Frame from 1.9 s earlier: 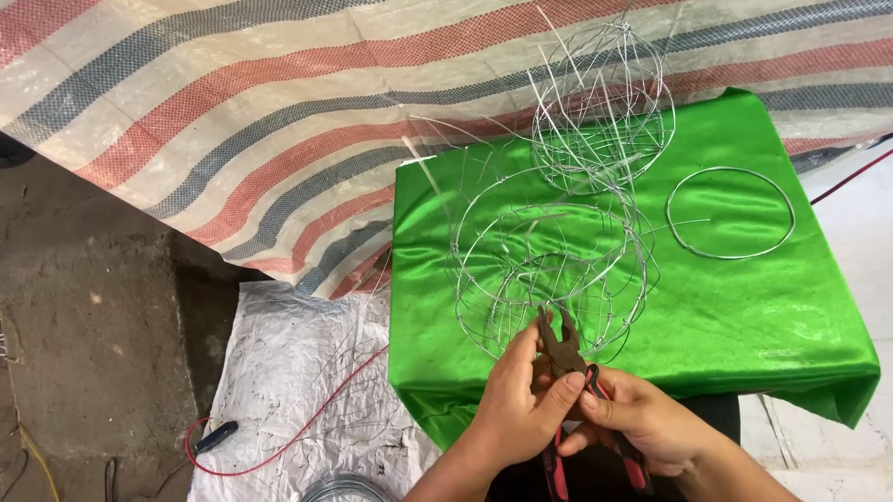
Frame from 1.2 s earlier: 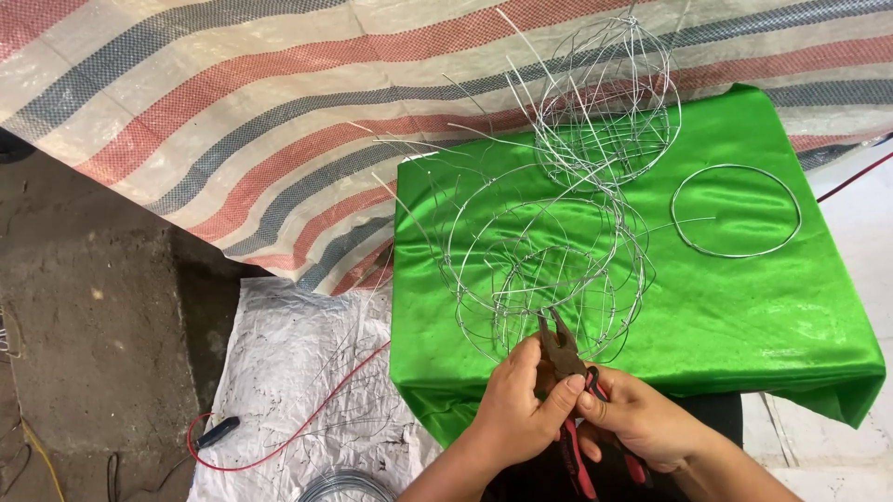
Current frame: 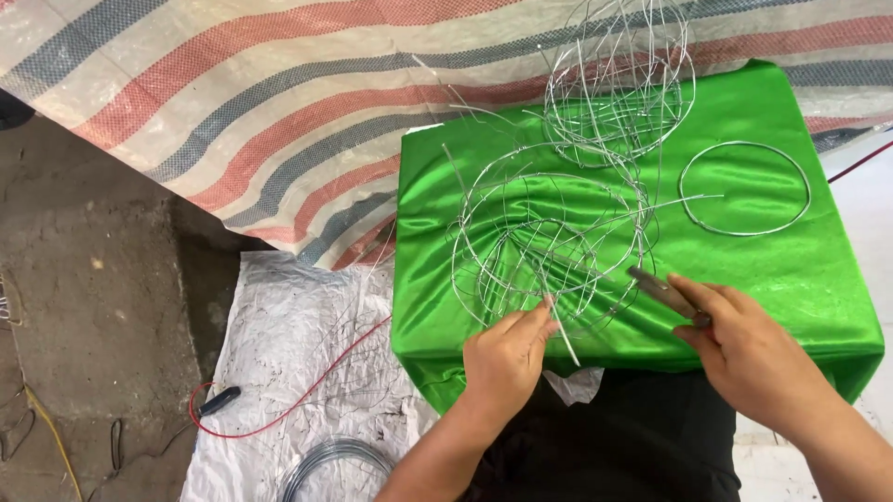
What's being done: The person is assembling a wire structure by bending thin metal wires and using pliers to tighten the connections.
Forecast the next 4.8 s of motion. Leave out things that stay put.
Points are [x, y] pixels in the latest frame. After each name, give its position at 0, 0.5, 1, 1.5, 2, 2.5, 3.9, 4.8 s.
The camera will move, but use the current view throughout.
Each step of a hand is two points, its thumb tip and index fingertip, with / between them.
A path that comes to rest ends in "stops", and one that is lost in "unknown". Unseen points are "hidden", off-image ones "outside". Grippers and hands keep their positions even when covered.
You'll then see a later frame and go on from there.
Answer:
red and black pliers: [698, 315] [663, 294] [661, 285] [687, 282] [692, 252] [674, 247] [676, 227] [697, 281]
open wire basket frame with loose ends: [550, 234] [559, 244] [554, 232] [561, 235] [551, 234] [540, 228] [535, 230] [538, 209]
left hand: [558, 321]/[552, 304] [565, 308]/[558, 294] [562, 270]/[564, 271] [581, 272]/[572, 271] [573, 270]/[565, 269] [568, 265]/[556, 260] [555, 247]/[548, 243] [536, 183]/[539, 160]
right hand: [685, 331]/[674, 276] [673, 308]/[620, 261] [650, 292]/[595, 257] [666, 291]/[620, 246] [660, 261]/[611, 226] [647, 249]/[605, 223] [663, 234]/[636, 208] [668, 305]/[677, 260]

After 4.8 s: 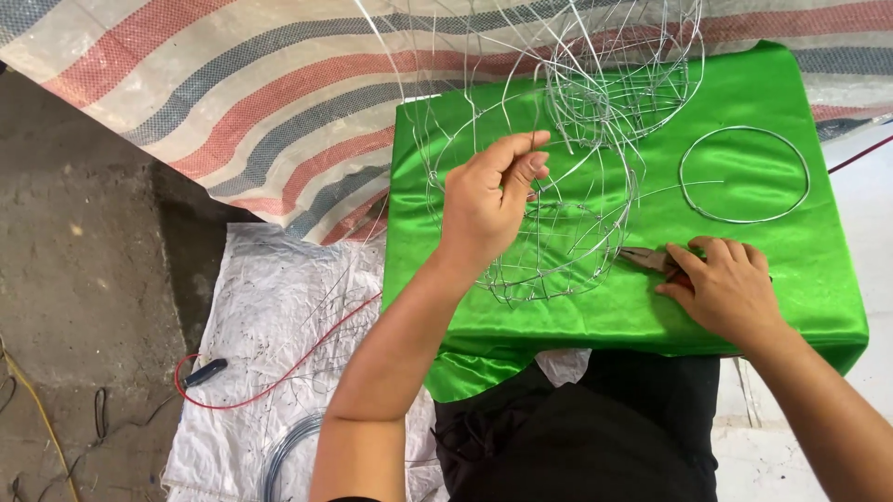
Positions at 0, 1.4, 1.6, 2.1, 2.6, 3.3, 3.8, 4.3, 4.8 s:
open wire basket frame with loose ends: [539, 188] [551, 159] [549, 162] [555, 160] [556, 160] [567, 159] [567, 160] [563, 161] [555, 158]
left hand: [538, 160]/[543, 136] [517, 228]/[495, 195] [506, 228]/[496, 197] [524, 248]/[461, 201] [542, 233]/[461, 191] [546, 136]/[577, 88] [571, 128]/[579, 95] [553, 132]/[568, 96] [550, 126]/[587, 104]
right hand: [659, 292]/[671, 248] [579, 232]/[578, 236] [580, 230]/[581, 234] [614, 188]/[599, 198] [561, 245]/[591, 186] [558, 254]/[596, 183] [559, 255]/[594, 188] [563, 251]/[592, 185] [566, 254]/[604, 196]

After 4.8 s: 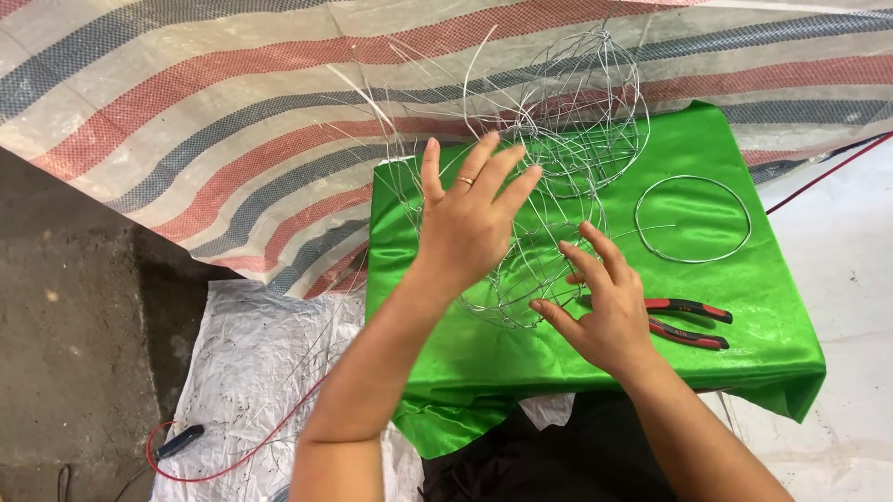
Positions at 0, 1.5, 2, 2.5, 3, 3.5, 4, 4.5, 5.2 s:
left hand: [504, 191]/[534, 171] [535, 275]/[504, 220] [524, 251]/[494, 233] [521, 251]/[503, 225] [522, 236]/[510, 232] [517, 266]/[506, 259] [504, 222]/[534, 190] [501, 219]/[531, 197] [512, 213]/[530, 191]
right hand: [533, 302]/[561, 247] [541, 300]/[567, 251] [542, 296]/[567, 248] [556, 283]/[581, 233] [541, 264]/[549, 239] [552, 246]/[541, 219] [555, 249]/[542, 221] [563, 257]/[554, 219] [552, 253]/[540, 220]

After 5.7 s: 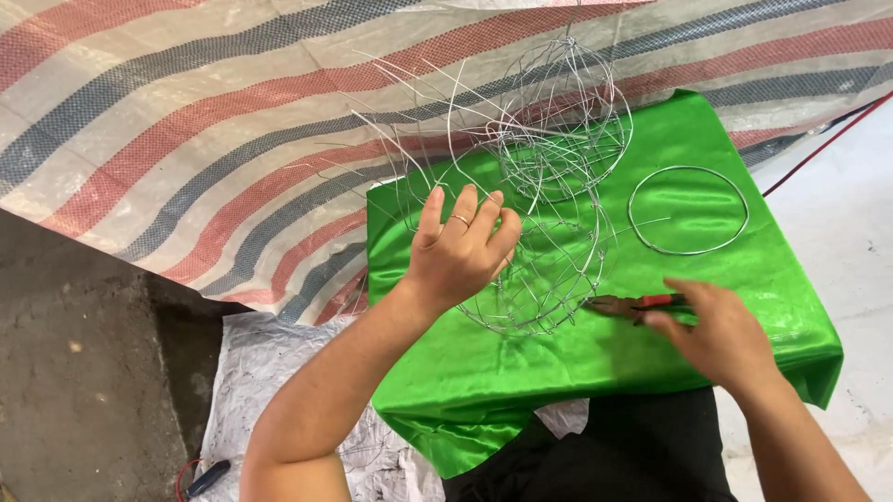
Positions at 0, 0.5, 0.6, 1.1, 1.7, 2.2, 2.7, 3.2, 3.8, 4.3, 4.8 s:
red and black pliers: [656, 311] [663, 318] [679, 326] [599, 382] [586, 381] [587, 380] [581, 379] [582, 374] [593, 377] [694, 337] [674, 322]
open wire basket frame with loose ends: [508, 226] [512, 229] [513, 226] [528, 234] [528, 253] [527, 254] [530, 251] [528, 251] [531, 252] [535, 252] [531, 240]
left hand: [511, 217]/[503, 222] [498, 224]/[496, 221] [499, 224]/[498, 223] [535, 250]/[540, 245] [526, 280]/[529, 280] [524, 286]/[531, 282] [533, 281]/[535, 280] [532, 278]/[534, 275] [535, 276]/[541, 275] [538, 279]/[525, 294] [523, 277]/[511, 285]
right hand: [647, 319]/[667, 281] [655, 341]/[684, 328] [666, 347]/[668, 334] [609, 393]/[565, 368] [583, 377]/[549, 364] [577, 371]/[553, 373] [584, 378]/[545, 358] [582, 369]/[555, 361] [586, 368]/[558, 358] [687, 345]/[688, 334] [657, 328]/[636, 293]

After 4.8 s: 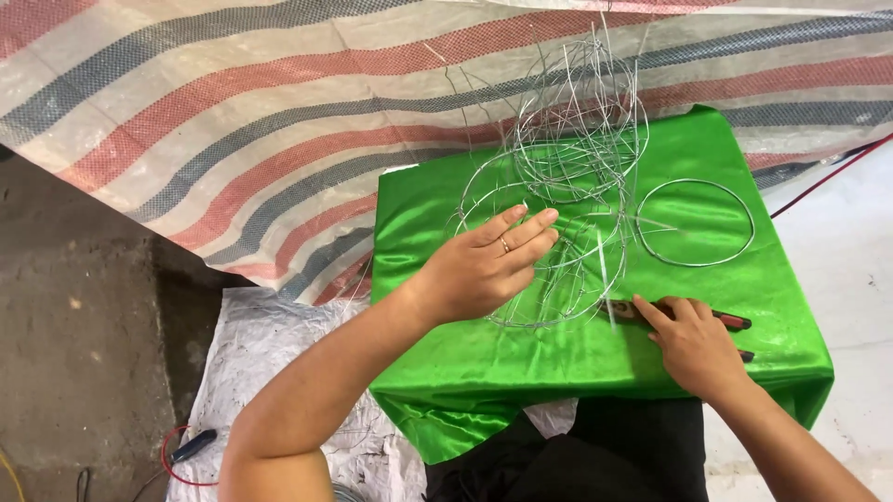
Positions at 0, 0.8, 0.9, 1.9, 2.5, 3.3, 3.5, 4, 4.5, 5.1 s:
red and black pliers: [675, 322] [604, 344] stops
open wire basket frame with loose ends: [544, 229] [541, 252] [543, 250] [513, 228] [523, 225] [514, 262] [518, 264] [517, 251] [501, 256] [526, 229]
left hand: [533, 263]/[519, 272] [507, 313]/[473, 266] [504, 316]/[470, 266] [470, 292]/[420, 253] [459, 314]/[432, 254] [468, 259]/[478, 226] [463, 259]/[482, 231] [406, 297]/[424, 258] [405, 310]/[416, 250] [398, 296]/[435, 262]
right hand: [655, 334]/[638, 298] [538, 337]/[534, 336] [537, 337]/[535, 340] [508, 264]/[511, 218] [538, 261]/[544, 216] [558, 307]/[546, 255] [560, 309]/[548, 255] [599, 254]/[594, 230] [618, 303]/[593, 272] [619, 220]/[596, 217]

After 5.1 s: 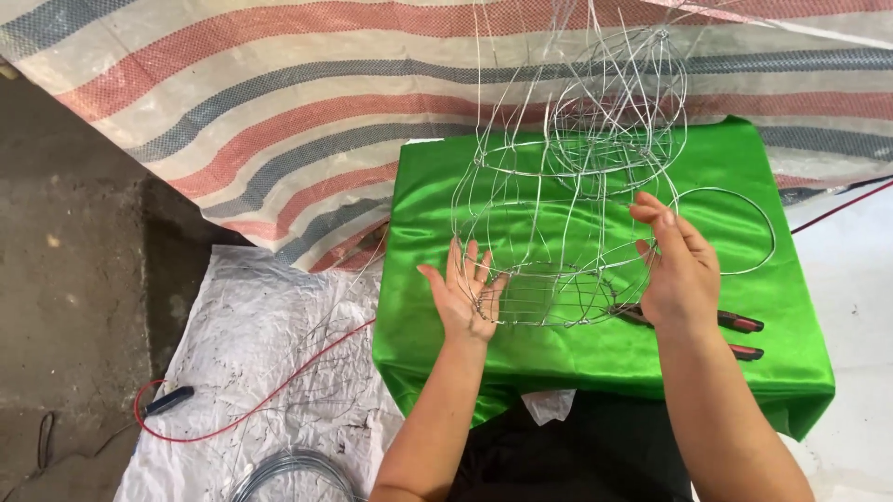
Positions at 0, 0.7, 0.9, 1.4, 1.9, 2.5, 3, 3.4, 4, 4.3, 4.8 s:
open wire basket frame with loose ends: [561, 216] [563, 229] [572, 233] [540, 213] [537, 218] [503, 220] [526, 228] [534, 245] [520, 236] [538, 237] [540, 239]
left hand: [416, 270]/[455, 241] [422, 269]/[457, 233] [459, 271]/[488, 253] [450, 276]/[490, 271] [493, 287]/[466, 240] [464, 255]/[472, 262] [471, 291]/[482, 315] [488, 304]/[493, 332] [467, 291]/[482, 322] [502, 297]/[506, 331] [500, 288]/[503, 324]
right hand: [666, 218]/[640, 212] [674, 246]/[667, 218] [700, 249]/[705, 212] [637, 215]/[615, 202] [603, 227]/[593, 218] [517, 296]/[569, 213] [589, 244]/[610, 208] [581, 275]/[582, 236] [581, 323]/[604, 291] [534, 332]/[536, 291] [575, 310]/[574, 274]

